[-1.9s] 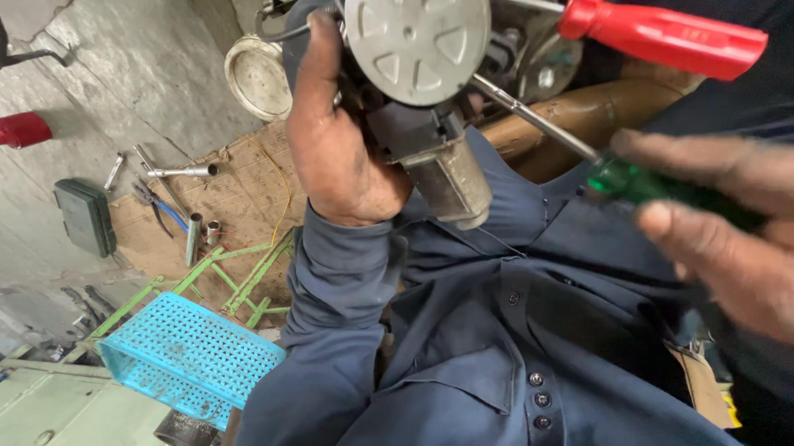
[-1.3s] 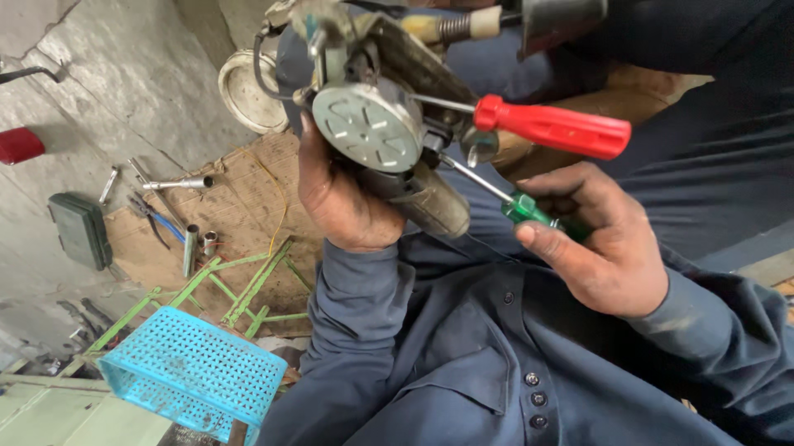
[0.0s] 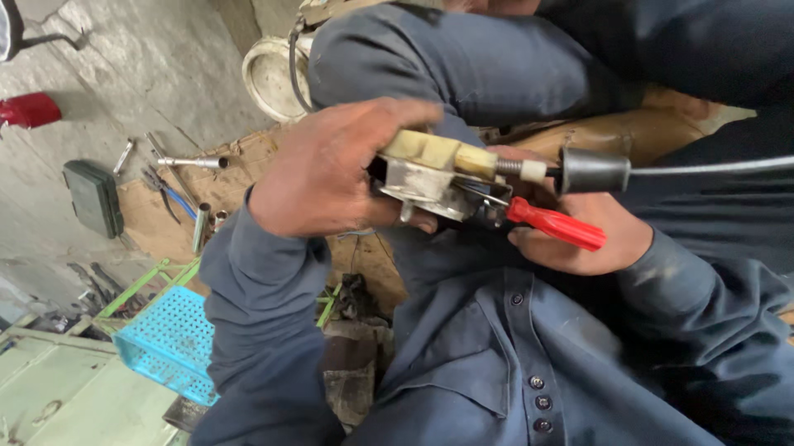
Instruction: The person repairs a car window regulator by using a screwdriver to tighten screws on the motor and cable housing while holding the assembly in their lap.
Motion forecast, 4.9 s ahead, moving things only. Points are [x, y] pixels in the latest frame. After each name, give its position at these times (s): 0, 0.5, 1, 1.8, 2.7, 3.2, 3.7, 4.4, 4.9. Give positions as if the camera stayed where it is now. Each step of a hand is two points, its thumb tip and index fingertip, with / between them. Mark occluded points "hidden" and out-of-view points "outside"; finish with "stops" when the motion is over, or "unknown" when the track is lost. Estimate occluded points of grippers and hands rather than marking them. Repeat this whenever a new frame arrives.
window regulator motor assembly: [432, 176] [405, 185] [392, 182] [394, 182] [397, 165] [403, 170] [404, 169] [398, 170] [410, 176]
green-handled screwdriver: [527, 211] [531, 204] [537, 222] [521, 211] [519, 170] [565, 193] [560, 202] [582, 176] [635, 300]
red-handled screwdriver: [540, 218] [514, 221] [508, 235] [501, 233] [505, 205] [509, 206] [509, 212] [506, 210] [524, 215]
left hand: [419, 229]/[417, 121] [404, 201]/[401, 132] [394, 208]/[390, 133] [394, 189]/[404, 127] [395, 221]/[397, 121] [398, 230]/[404, 124] [400, 223]/[405, 122] [399, 235]/[400, 124] [410, 235]/[407, 134]
right hand: [515, 238]/[495, 165] [516, 237]/[526, 188] [551, 243]/[524, 205] [563, 254]/[510, 193] [565, 204]/[531, 156] [575, 220]/[537, 158] [578, 234]/[546, 170] [611, 201]/[576, 143] [647, 326]/[651, 271]

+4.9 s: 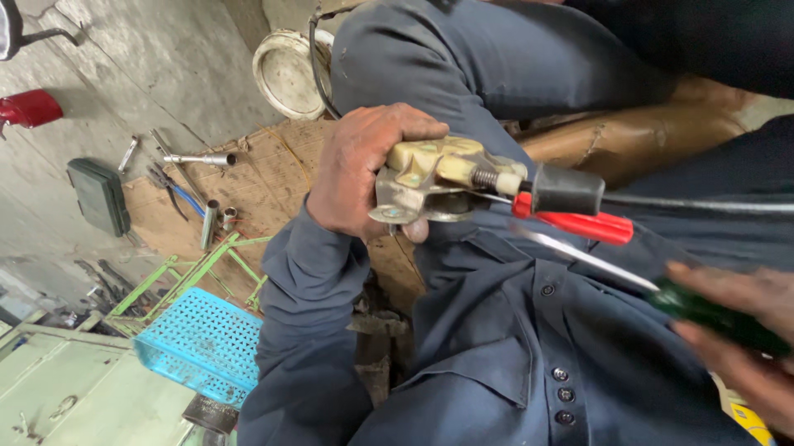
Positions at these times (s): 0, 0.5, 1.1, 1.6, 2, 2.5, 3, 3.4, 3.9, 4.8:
window regulator motor assembly: [437, 177] [446, 172] [448, 169] [444, 163] [438, 164] [433, 154] [425, 159] [429, 160] [434, 161] [422, 143]
green-handled screwdriver: [661, 295] [612, 263] [600, 249] [560, 260] [597, 193] [554, 220] [577, 175] [538, 206] [551, 222] [549, 92]
red-handled screwdriver: [556, 216] [571, 210] [560, 210] [553, 185] [550, 185] [563, 175] [542, 175] [568, 185] [546, 195] [515, 146]
left hand: [440, 238]/[431, 135] [454, 239]/[448, 126] [453, 186]/[449, 116] [461, 200]/[447, 106] [460, 209]/[444, 114] [459, 204]/[441, 107] [453, 210]/[439, 111] [457, 206]/[440, 113] [445, 228]/[447, 109] [374, 165]/[438, 106]
right hand: [674, 321]/[677, 266] [628, 292]/[638, 242] [624, 288]/[624, 226] [584, 300]/[587, 263] [627, 228]/[626, 183] [587, 244]/[585, 208] [597, 201]/[579, 165] [567, 240]/[554, 188] [562, 261]/[561, 194] [576, 191]/[568, 128]

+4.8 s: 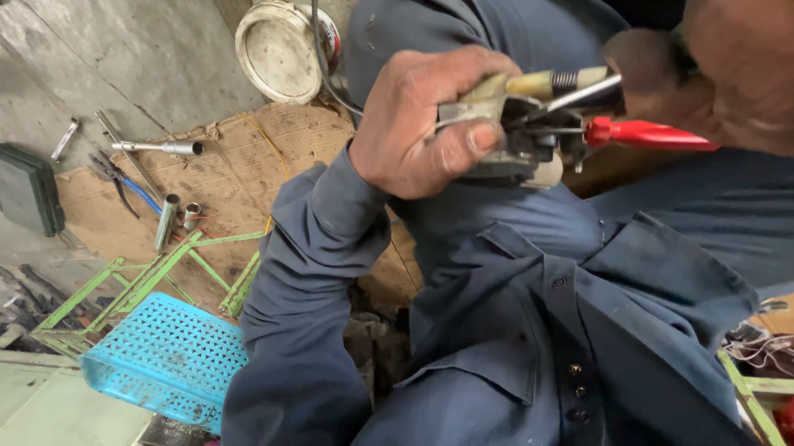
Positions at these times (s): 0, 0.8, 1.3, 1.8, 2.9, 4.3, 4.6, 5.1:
window regulator motor assembly: [509, 124] [482, 122] [457, 142] [461, 156] [449, 154] [446, 155] [448, 153] [457, 151]
green-handled screwdriver: [608, 85] outside outside outside outside outside outside outside
red-handled screwdriver: [627, 133] [551, 104] [480, 116] [474, 134] hidden hidden hidden hidden
left hand: [475, 143]/[510, 87] [447, 161]/[434, 86] [442, 187]/[423, 112] [448, 173]/[433, 125] [440, 163]/[435, 125] [435, 158]/[426, 151] [436, 150]/[428, 151] [449, 174]/[429, 150]
right hand: [625, 188]/[624, 124] [784, 144]/outside outside outside outside outside outside outside

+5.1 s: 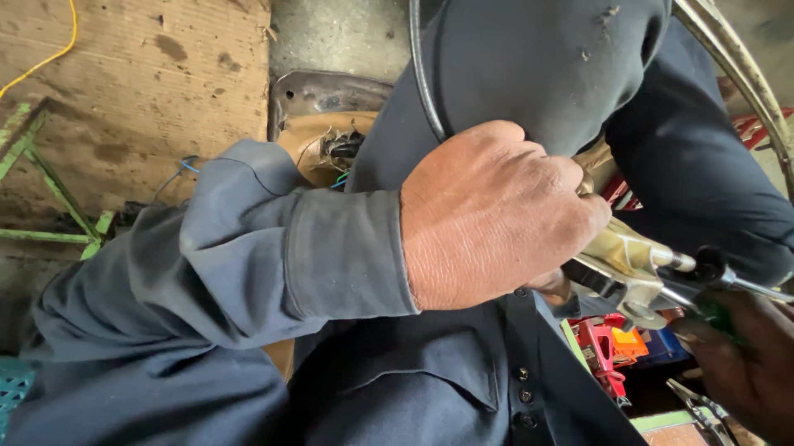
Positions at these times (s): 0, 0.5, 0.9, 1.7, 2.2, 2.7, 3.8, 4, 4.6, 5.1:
window regulator motor assembly: [612, 263] [624, 272] [624, 257] [647, 240] [649, 231] [657, 222] [660, 226] [659, 212] [641, 223] [631, 242]
green-handled screwdriver: [707, 311] [716, 299] [681, 291] [664, 250] [686, 204] [705, 207] [686, 199] [680, 201] [665, 209] [656, 234]
red-handled screwdriver: hidden hidden [635, 250] [619, 217] [629, 199] [645, 196] [608, 133] stops
left hand: [555, 260]/[547, 222] [554, 250]/[572, 215] [572, 228]/[622, 209] [571, 220]/[666, 198] [572, 219]/[658, 185] [588, 215]/[647, 176] [576, 229]/[653, 183] [572, 223]/[636, 173] [557, 225]/[600, 181] [581, 240]/[647, 185]
right hand: [694, 324]/[683, 314] [694, 314]/[684, 292] [669, 307]/[657, 291] [652, 258]/[673, 244] [651, 182]/[684, 156] [678, 230]/[718, 196] [676, 179]/[703, 152] [673, 184]/[696, 159] [664, 207]/[678, 188] [659, 241]/[667, 228]

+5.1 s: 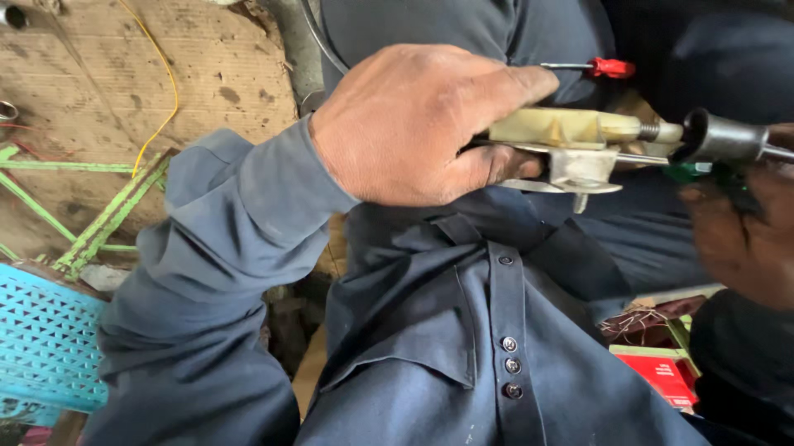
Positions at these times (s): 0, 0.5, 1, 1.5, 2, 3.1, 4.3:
window regulator motor assembly: [555, 149] [551, 144] [561, 136] [563, 150] [565, 149] [544, 160] [574, 132]
green-handled screwdriver: [689, 167] [683, 157] [669, 142] [697, 176] [619, 148] [624, 179] hidden
left hand: [504, 161]/[543, 82] [520, 163]/[545, 106] [530, 144]/[560, 92] [513, 148]/[573, 104] [501, 150]/[569, 104] [498, 173]/[551, 108] [519, 166]/[534, 78]
right hand: [694, 175]/[702, 157] [694, 183]/[728, 163] [664, 168]/[709, 152] [671, 188]/[700, 175] [645, 154]/[675, 131] [623, 183]/[663, 154] unknown

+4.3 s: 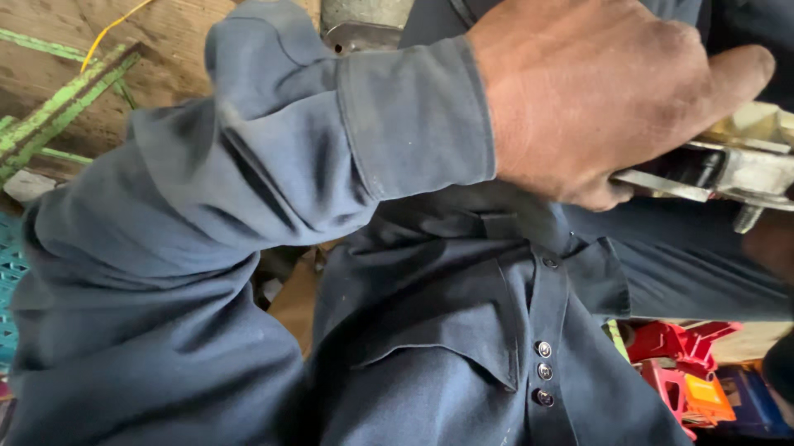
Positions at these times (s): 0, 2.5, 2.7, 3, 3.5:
window regulator motor assembly: [720, 155] hidden hidden hidden outside
green-handled screwdriver: hidden [726, 140] [725, 145] [785, 192] outside

